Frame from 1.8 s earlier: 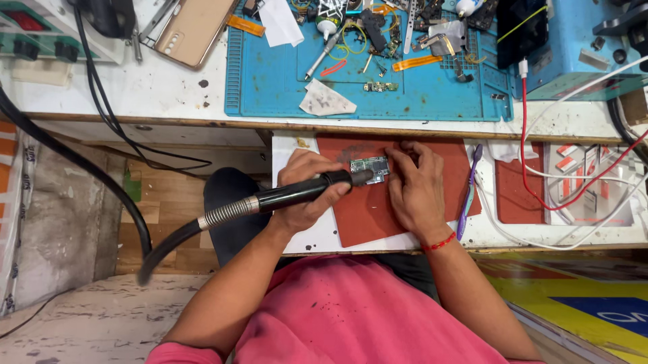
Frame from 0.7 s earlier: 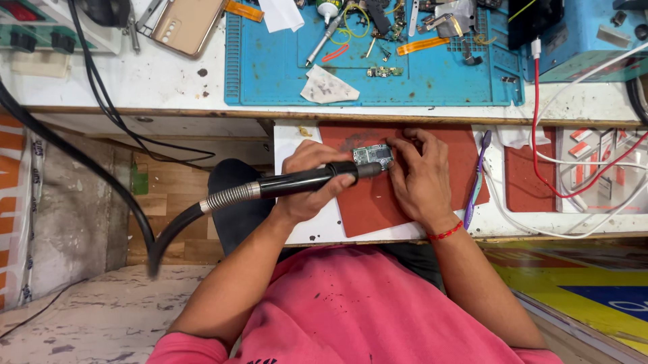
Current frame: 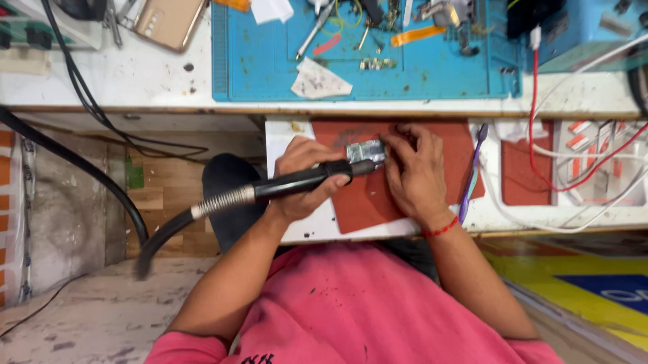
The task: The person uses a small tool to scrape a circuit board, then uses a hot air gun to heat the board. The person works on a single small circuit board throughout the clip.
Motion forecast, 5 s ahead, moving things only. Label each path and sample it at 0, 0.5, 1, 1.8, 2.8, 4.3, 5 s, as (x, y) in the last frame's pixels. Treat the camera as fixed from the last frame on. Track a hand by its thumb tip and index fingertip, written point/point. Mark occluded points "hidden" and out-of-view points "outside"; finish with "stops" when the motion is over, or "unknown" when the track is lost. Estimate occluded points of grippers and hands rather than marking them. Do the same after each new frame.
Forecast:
black hot air gun: (291, 183) (278, 183) (277, 179) (281, 181) (277, 178) (280, 188) (280, 190)

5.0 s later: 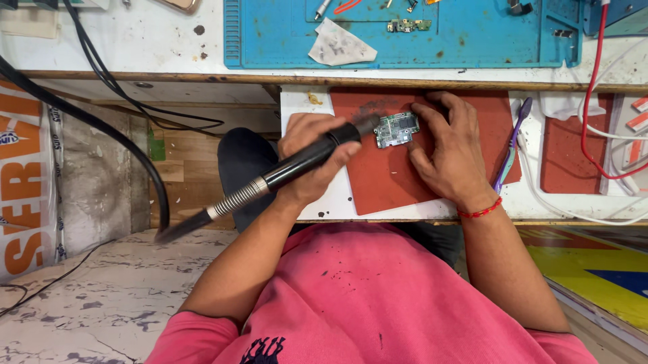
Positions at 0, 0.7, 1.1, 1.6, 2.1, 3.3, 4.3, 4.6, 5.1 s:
small green circuit board: (397, 129) (387, 137) (386, 131) (386, 133) (387, 138) (393, 130) stops
right hand: (416, 144)/(417, 105) (408, 142)/(407, 114) (405, 140)/(410, 115) (408, 139)/(409, 114) (409, 143)/(405, 117) (417, 135)/(411, 109) (426, 136)/(414, 120) (416, 138)/(410, 107) (417, 133)/(415, 107)

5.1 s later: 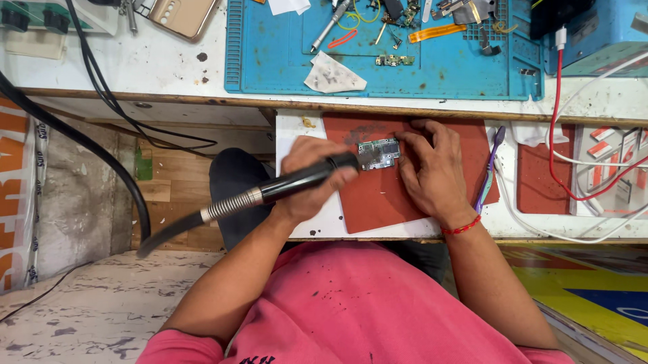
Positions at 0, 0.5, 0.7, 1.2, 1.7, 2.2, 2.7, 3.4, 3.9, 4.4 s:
black hot air gun: (295, 182) (286, 179) (280, 179) (289, 182) (287, 185) (295, 190) (299, 190) (300, 189) (291, 183) (290, 183)
left hand: (355, 178)/(346, 154) (348, 168)/(336, 148) (345, 166)/(338, 151) (349, 169)/(337, 148) (349, 175)/(341, 155) (357, 185)/(345, 157) (361, 187)/(351, 159) (359, 185)/(348, 158) (353, 171)/(339, 145) (354, 174)/(342, 149)
right hand: (403, 158)/(401, 134) (400, 164)/(397, 131) (395, 167)/(394, 133) (398, 170)/(393, 137) (397, 175)/(388, 143) (398, 175)/(390, 144) (408, 161)/(404, 136) (404, 161)/(398, 139) (403, 161)/(400, 138) (404, 159)/(404, 134)

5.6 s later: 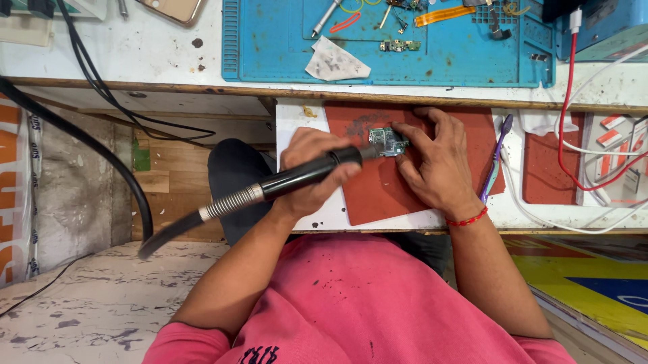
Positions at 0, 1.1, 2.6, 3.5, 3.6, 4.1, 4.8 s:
right hand: (402, 158)/(396, 125) (405, 152)/(401, 126) (406, 145)/(403, 124) (406, 148)/(405, 124) (405, 148)/(403, 125) (409, 143)/(410, 121) (404, 149)/(407, 119)

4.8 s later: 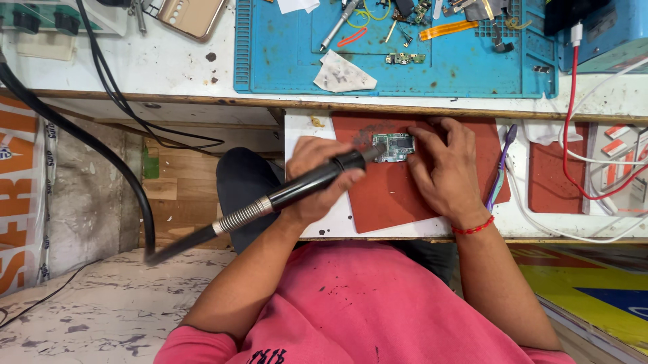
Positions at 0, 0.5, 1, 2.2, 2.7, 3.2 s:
black hot air gun: (301, 187) (296, 181) (297, 182) (332, 179) outside outside
left hand: (364, 180)/(351, 153) (359, 171)/(347, 148) (362, 175)/(350, 150) (285, 188)/(297, 176) (68, 24)/(83, 8) (115, 51)/(148, 42)
right hand: (410, 158)/(412, 129) (407, 164)/(411, 131) (406, 169)/(405, 137) (385, 169)/(387, 131) (399, 198)/(424, 169) (397, 201)/(415, 176)

